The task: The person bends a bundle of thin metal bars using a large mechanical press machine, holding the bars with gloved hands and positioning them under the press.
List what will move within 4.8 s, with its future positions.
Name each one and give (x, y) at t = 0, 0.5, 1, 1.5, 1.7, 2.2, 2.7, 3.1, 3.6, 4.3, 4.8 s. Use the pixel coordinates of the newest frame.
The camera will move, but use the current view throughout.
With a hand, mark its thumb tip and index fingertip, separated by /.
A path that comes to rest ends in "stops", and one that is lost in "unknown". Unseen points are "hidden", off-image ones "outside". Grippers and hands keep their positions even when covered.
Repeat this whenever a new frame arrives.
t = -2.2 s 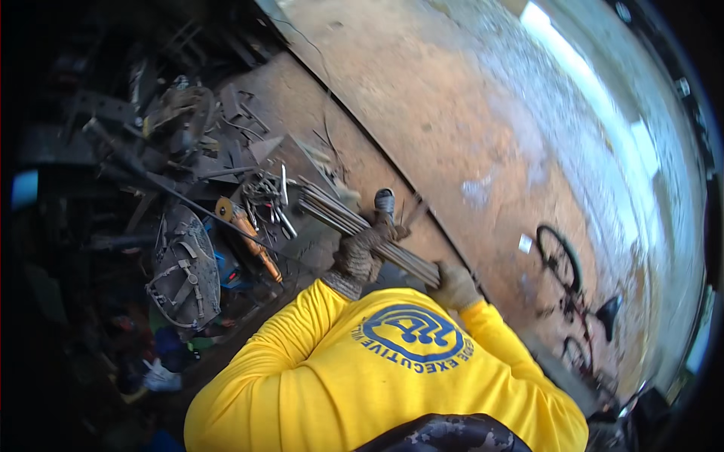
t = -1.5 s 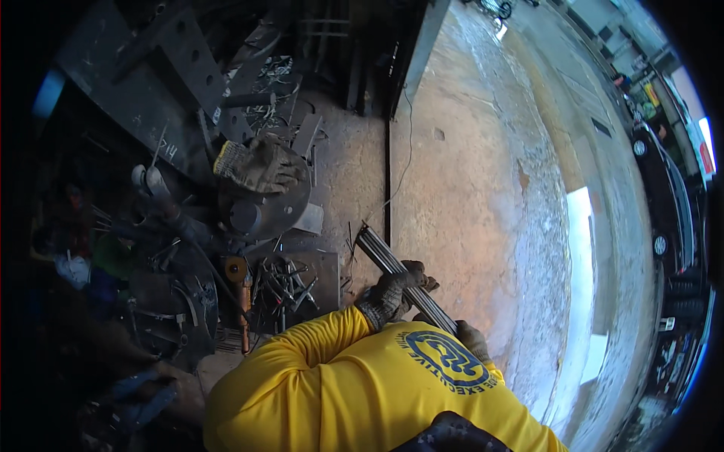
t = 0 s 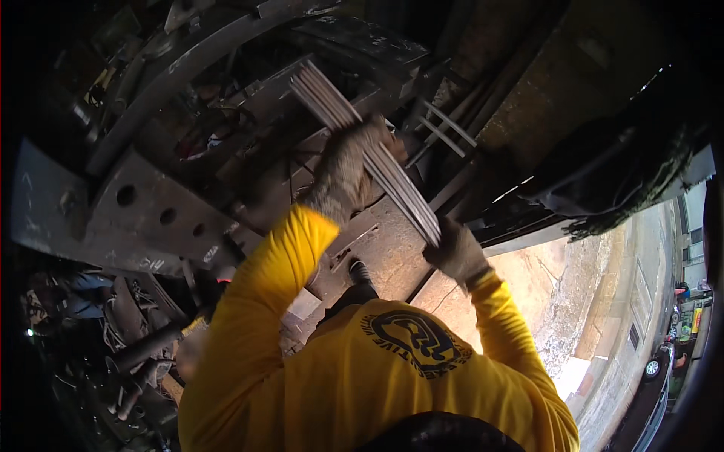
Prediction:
bundle of thin straight metal bars: (372, 153) (330, 84) (343, 104) (350, 100) (349, 100) (354, 99) (353, 102) (349, 96) (352, 96) (359, 89) (359, 89)
single thin metal bar: hidden hidden hidden hidden hidden hidden hidden hidden hidden (338, 98) (359, 134)
left hand: (381, 124)/(384, 129) (318, 55)/(321, 59) (312, 64)/(316, 68) (330, 74)/(336, 76) (331, 76)/(335, 81) (334, 73)/(337, 79) (329, 80)/(329, 85) (320, 85)/(321, 87) (323, 93)/(327, 100) (322, 75)/(327, 85) (370, 155)/(366, 145)
right hand: (430, 246)/(434, 228) (383, 143)/(381, 119) (363, 135)/(363, 132) (368, 114)/(373, 114) (385, 121)/(392, 126) (402, 119)/(404, 120) (426, 127)/(399, 130) (428, 114)/(396, 116) (444, 130)/(423, 131) (448, 137)/(466, 116) (434, 186)/(422, 174)

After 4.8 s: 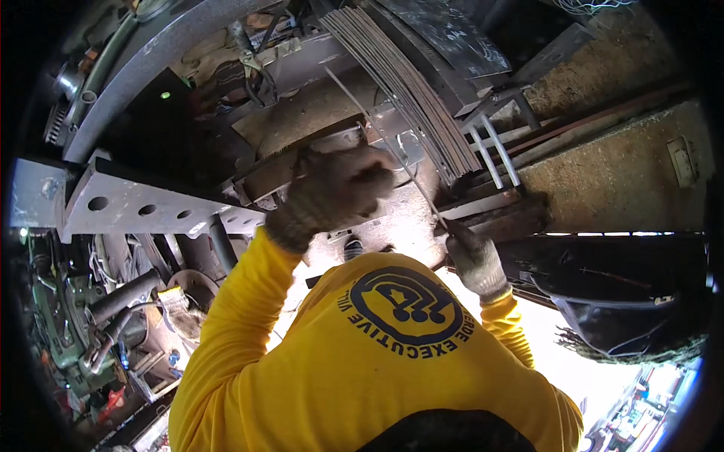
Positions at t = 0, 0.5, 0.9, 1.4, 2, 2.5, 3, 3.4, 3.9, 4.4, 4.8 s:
single thin metal bar: (390, 148) (403, 180) (397, 170) (395, 169) (391, 173) (405, 198) (404, 209) (373, 225) (358, 221) (374, 205) (357, 186)
left hand: (389, 193)/(389, 177) (266, 151)/(257, 143) (274, 145)/(266, 136) (278, 144)/(270, 132) (277, 143)/(270, 135) (275, 143)/(265, 132) (275, 139)/(266, 128) (273, 136)/(263, 129) (279, 137)/(268, 129) (279, 139)/(272, 131) (280, 146)/(272, 140)
right hand: (450, 242)/(443, 220) (454, 271)/(450, 251) (436, 271)/(439, 254) (438, 257)/(439, 241) (430, 263)/(426, 241) (431, 261)/(422, 245) (441, 246)/(416, 234) (382, 256)/(352, 245) (332, 267)/(331, 244) (361, 245)/(350, 231) (318, 210)/(305, 209)

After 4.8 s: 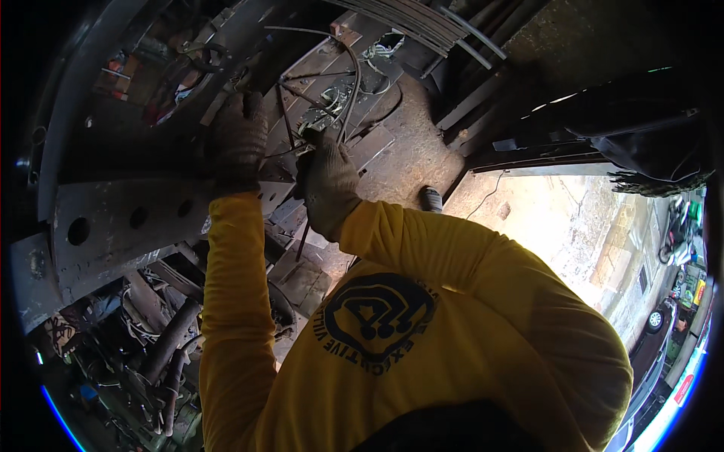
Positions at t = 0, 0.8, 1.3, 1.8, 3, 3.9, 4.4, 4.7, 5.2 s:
single thin metal bar: (355, 94) (355, 67) (349, 61) (346, 51) (366, 50) (409, 96) (402, 95) (396, 93) (396, 91)
left hand: (258, 95)/(248, 98) (252, 101)/(242, 99) (254, 96)/(247, 100) (251, 102)/(245, 100) (394, 113)/(381, 77) (427, 171)/(409, 135) (406, 157)/(397, 133) (399, 156)/(387, 134) (401, 157)/(390, 135)
right hand: (326, 132)/(311, 144) (363, 110)/(349, 122) (349, 103)/(329, 110) (350, 89)/(333, 99) (351, 178)/(348, 152) (417, 111)/(402, 121) (405, 106)/(389, 112) stops

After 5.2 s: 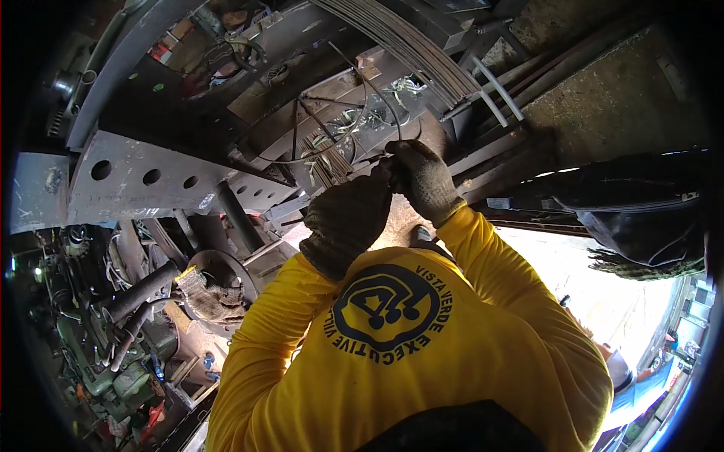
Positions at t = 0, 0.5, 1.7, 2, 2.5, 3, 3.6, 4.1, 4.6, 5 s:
single thin metal bar: (399, 132) (399, 133) (375, 105) (377, 105) (374, 100) (370, 99) (368, 103) (366, 99) stops
left hand: (387, 192)/(382, 171) (387, 196)/(389, 167) (346, 183)/(348, 172) (353, 179)/(360, 151) (351, 165)/(359, 146) (335, 148)/(338, 137) (344, 152)/(350, 135) (328, 148)/(341, 134) (328, 149)/(350, 120) (339, 146)/(351, 123)
right hand: (400, 148)/(387, 149) (403, 149)/(389, 153) (389, 87)/(349, 96) (393, 84)/(348, 98) (387, 75)/(342, 84) (390, 90)/(343, 92) (375, 105)/(347, 106) (371, 109)/(353, 111) (376, 105)/(351, 114) (357, 122)/(347, 116)

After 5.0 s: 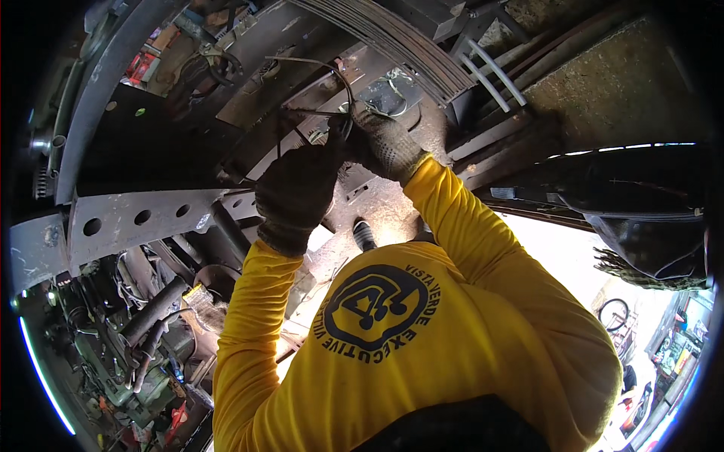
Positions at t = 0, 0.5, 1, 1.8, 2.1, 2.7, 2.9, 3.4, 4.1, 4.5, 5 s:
single thin metal bar: (351, 101) (351, 99) (358, 107) (230, 107) (221, 145) (250, 248) (281, 284) (264, 392) (267, 338) (243, 325) (247, 320)
left hand: (328, 158)/(337, 134) (327, 161)/(343, 130) (313, 155)/(314, 128) (146, 236)/(201, 176) (160, 282)/(204, 217) (282, 320)/(276, 296) (308, 320)/(299, 303) (267, 394)/(260, 383) (274, 325)/(266, 326) (246, 306)/(247, 307) (264, 323)/(266, 319)
right hand: (346, 128)/(335, 122) (356, 108)/(335, 121) (389, 95)/(370, 98) (415, 92)/(389, 92) (404, 102)/(386, 101) (361, 157)/(342, 163) (347, 204)/(336, 205) (291, 235)/(279, 220) (357, 212)/(349, 205) (408, 189)/(405, 180) (408, 198)/(407, 188)

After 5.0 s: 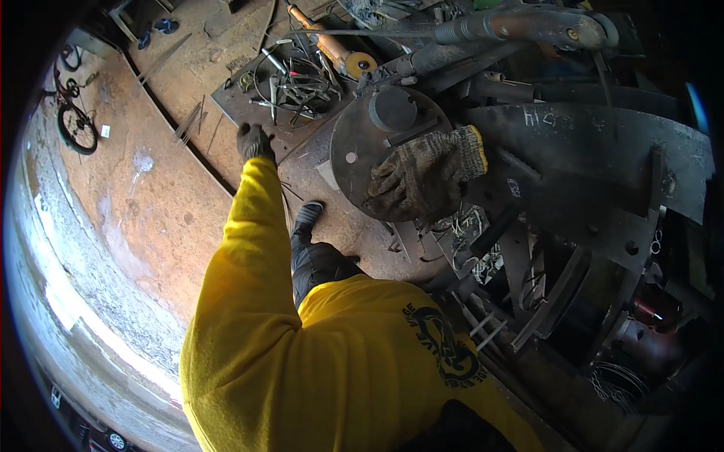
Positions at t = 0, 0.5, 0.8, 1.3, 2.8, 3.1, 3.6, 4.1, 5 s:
left hand: (255, 119)/(257, 119) (282, 220)/(279, 219) (273, 209)/(267, 214) (370, 252)/(372, 237) (538, 249)/(534, 234) (537, 243)/(535, 228) (540, 253)/(537, 237) (537, 243)/(535, 230) (542, 254)/(538, 240)
right hand: (430, 303)/(430, 297) (415, 286)/(416, 281) (403, 282)/(405, 277) (463, 327)/(465, 322) (519, 319)/(519, 313) (511, 318)/(517, 314) (517, 323)/(519, 316) (511, 317)/(517, 309) (509, 342)/(513, 337)

